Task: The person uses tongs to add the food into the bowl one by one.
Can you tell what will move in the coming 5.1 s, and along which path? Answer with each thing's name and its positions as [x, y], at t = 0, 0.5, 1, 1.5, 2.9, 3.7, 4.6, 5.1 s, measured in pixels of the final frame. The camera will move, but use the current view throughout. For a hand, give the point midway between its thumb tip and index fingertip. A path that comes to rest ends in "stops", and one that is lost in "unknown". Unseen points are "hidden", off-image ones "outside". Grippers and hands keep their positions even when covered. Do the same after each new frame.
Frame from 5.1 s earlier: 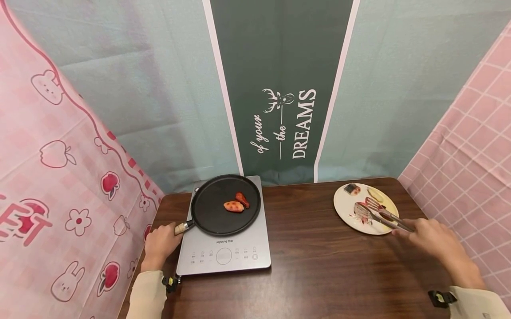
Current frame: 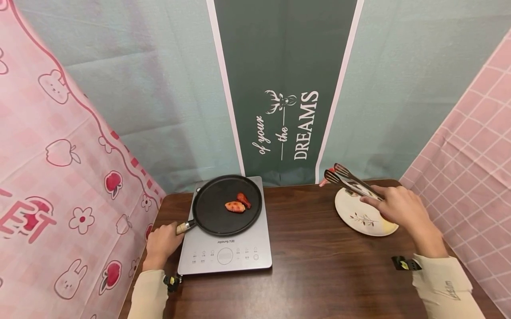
metal tongs: [355, 184] [350, 182] [344, 180] [337, 180] [313, 178] [299, 178] [284, 183] [278, 185]
red and white shrimp: [328, 175] [323, 174] [317, 172] [310, 171] [288, 170] [273, 170] [259, 175] [254, 179]
right hand: [372, 193] [365, 192] [359, 190] [353, 189] [331, 193] [314, 189] [299, 190] [293, 193]

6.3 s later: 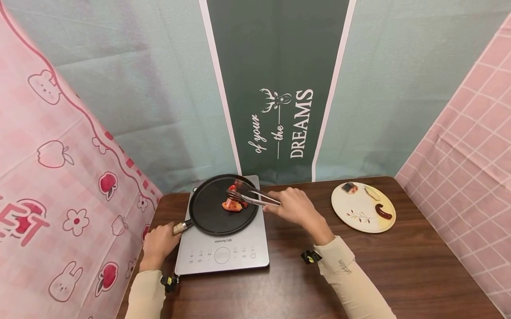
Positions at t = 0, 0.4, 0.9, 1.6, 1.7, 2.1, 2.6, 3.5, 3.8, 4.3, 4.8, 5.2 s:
metal tongs: [257, 196] [249, 200] [242, 205] [238, 209] [238, 209] [237, 210] [237, 210] [242, 211] [249, 208] [259, 204] [273, 200] [287, 197]
red and white shrimp: [232, 191] [224, 197] [218, 203] [216, 208] [216, 209] [215, 208] [212, 211] stops
right hand: [271, 203] [264, 208] [258, 212] [255, 218] [254, 218] [253, 218] [253, 218] [256, 217] [262, 215] [274, 212] [288, 207] [302, 204]

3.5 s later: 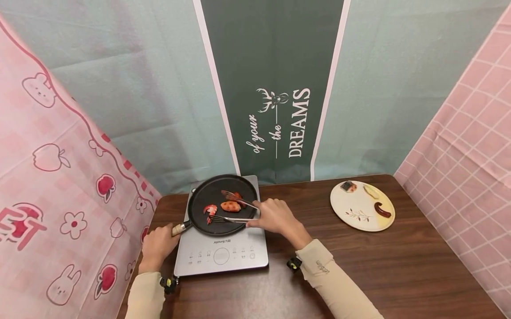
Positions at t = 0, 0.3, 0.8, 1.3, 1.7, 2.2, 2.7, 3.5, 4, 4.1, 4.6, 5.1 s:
metal tongs: [240, 211] [247, 209] [258, 204] [271, 200] [285, 196] [298, 194] [309, 191] [318, 188] [320, 192] [320, 192] [328, 189] [336, 189]
right hand: [254, 217] [261, 216] [273, 212] [286, 207] [300, 204] [314, 202] [326, 200] [335, 197] [335, 201] [336, 200] [343, 199] [351, 198]

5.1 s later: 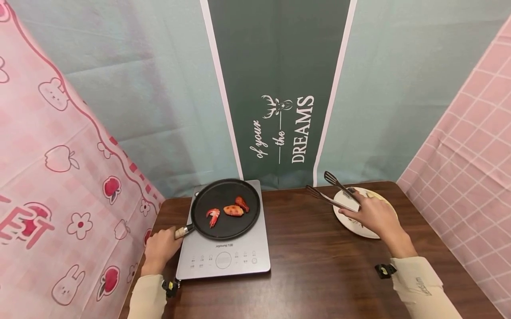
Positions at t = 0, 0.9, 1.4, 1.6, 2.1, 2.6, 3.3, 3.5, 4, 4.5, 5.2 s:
metal tongs: [339, 195] [352, 198] [359, 201] [363, 202] [366, 203] [369, 203] [368, 204] [368, 204] [367, 205] [366, 205] [367, 199]
right hand: [353, 204] [367, 209] [376, 217] [380, 220] [386, 221] [388, 221] [386, 220] [385, 220] [384, 218] [384, 217] [386, 213]

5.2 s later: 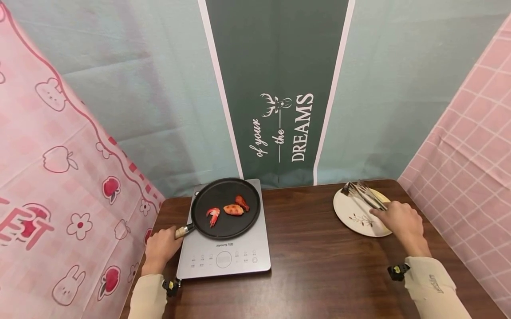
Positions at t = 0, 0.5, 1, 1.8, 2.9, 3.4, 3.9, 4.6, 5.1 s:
metal tongs: [368, 198] [365, 202] [363, 202] [361, 201] [364, 200] [365, 197] [364, 195] [359, 192] [355, 191]
dark-skinned salmon piece: [349, 191] [349, 191] [349, 191] [350, 191] [352, 189] [352, 187] [350, 184] [347, 181] [343, 180]
right hand: [387, 211] [383, 211] [381, 214] [379, 218] [382, 214] [384, 211] [382, 210] [377, 208] [374, 208]

